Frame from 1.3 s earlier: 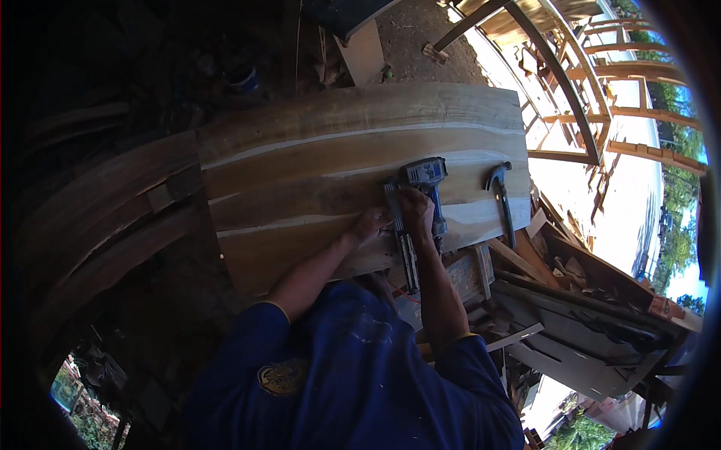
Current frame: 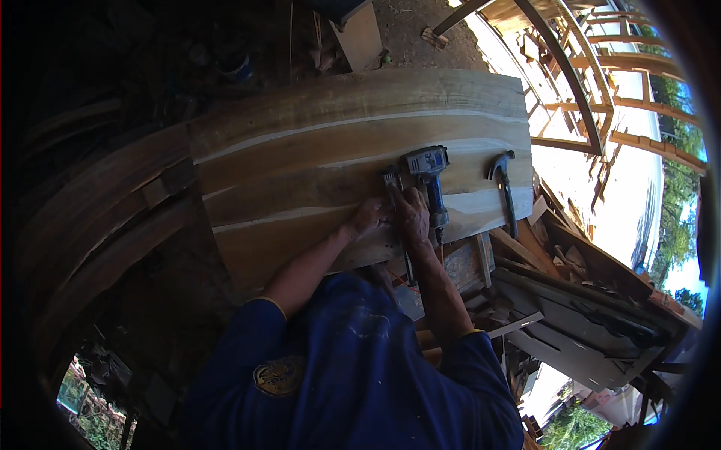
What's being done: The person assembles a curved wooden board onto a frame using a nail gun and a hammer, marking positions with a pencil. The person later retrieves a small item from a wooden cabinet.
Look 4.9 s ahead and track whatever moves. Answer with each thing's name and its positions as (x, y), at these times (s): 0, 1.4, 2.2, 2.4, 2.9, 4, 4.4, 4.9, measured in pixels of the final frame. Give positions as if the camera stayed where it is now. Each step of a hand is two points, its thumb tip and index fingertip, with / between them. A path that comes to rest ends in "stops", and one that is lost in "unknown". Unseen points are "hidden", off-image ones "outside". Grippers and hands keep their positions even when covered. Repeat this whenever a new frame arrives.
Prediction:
left hand: (396, 206)/(402, 207) (387, 199)/(395, 203) (405, 187)/(406, 187) (405, 182)/(403, 183) (408, 180)/(403, 182) (397, 188)/(393, 193) stops
right hand: (395, 207)/(394, 186) (402, 190)/(406, 189) (405, 178)/(406, 175) (400, 171)/(401, 167) (400, 164)/(398, 160) (409, 151)/(403, 144) (426, 157)/(417, 149) (417, 172)/(407, 164)

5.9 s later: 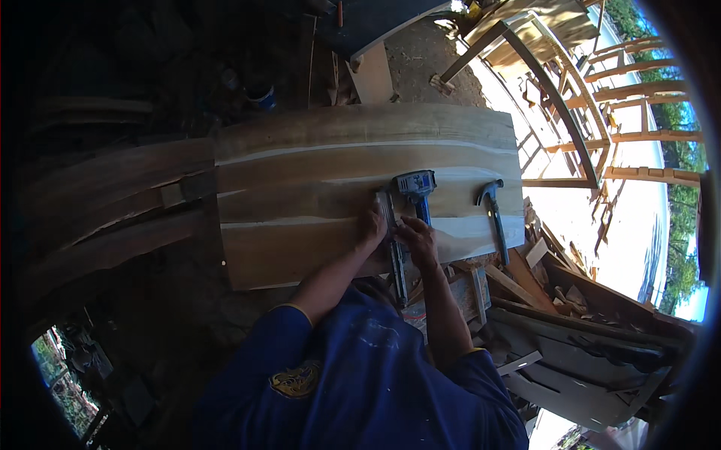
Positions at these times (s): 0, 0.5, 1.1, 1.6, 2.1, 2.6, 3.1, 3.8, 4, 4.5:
left hand: (388, 206)/(380, 206) (380, 205)/(389, 216) (381, 206)/(389, 215) (388, 215)/(386, 218) (390, 209)/(386, 215) (393, 208)/(387, 218) (389, 206)/(385, 216) (390, 221)/(389, 220) stops

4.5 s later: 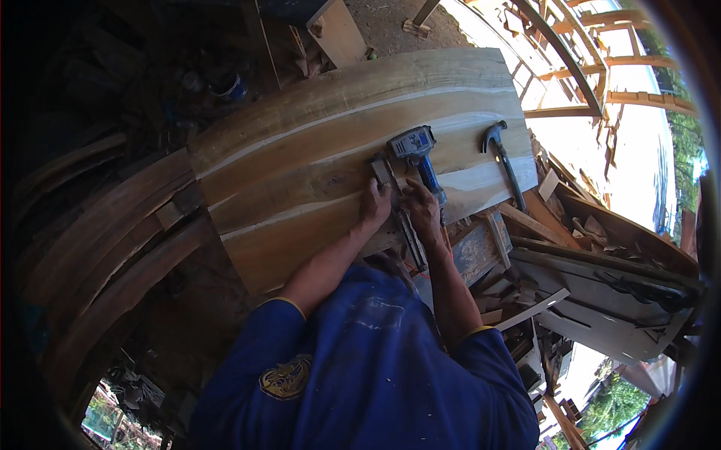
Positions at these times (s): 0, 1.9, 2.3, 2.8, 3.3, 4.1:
right hand: (407, 198)/(409, 183) (399, 192)/(401, 192) (400, 199)/(401, 197) (403, 212)/(403, 195) (399, 213)/(391, 195) (400, 213)/(393, 193)

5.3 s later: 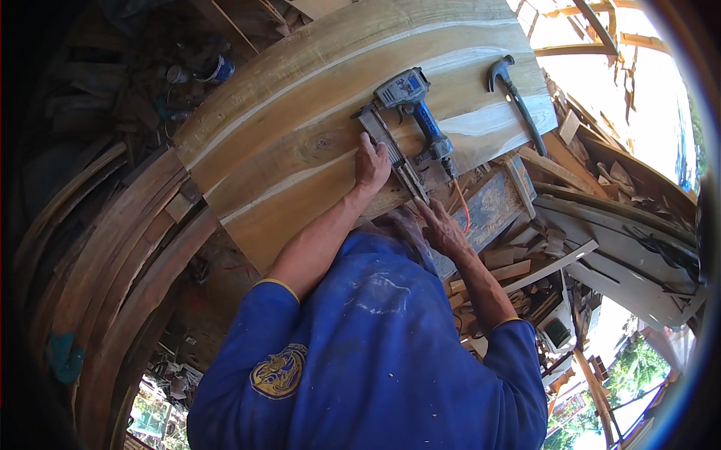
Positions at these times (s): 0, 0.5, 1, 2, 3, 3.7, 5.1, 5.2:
left hand: (381, 143)/(371, 135) (366, 133)/(381, 135) (363, 135)/(377, 139) (378, 138)/(381, 146) (384, 139)/(383, 141) (384, 136)/(379, 144) (389, 150)/(385, 136) (390, 150)/(385, 137)
right hand: (428, 231)/(420, 200) (414, 178)/(407, 157) (399, 172)/(388, 151) (404, 166)/(390, 149) (406, 161)/(394, 143) (402, 160)/(397, 150) (395, 153)/(387, 140) (395, 152)/(388, 141)

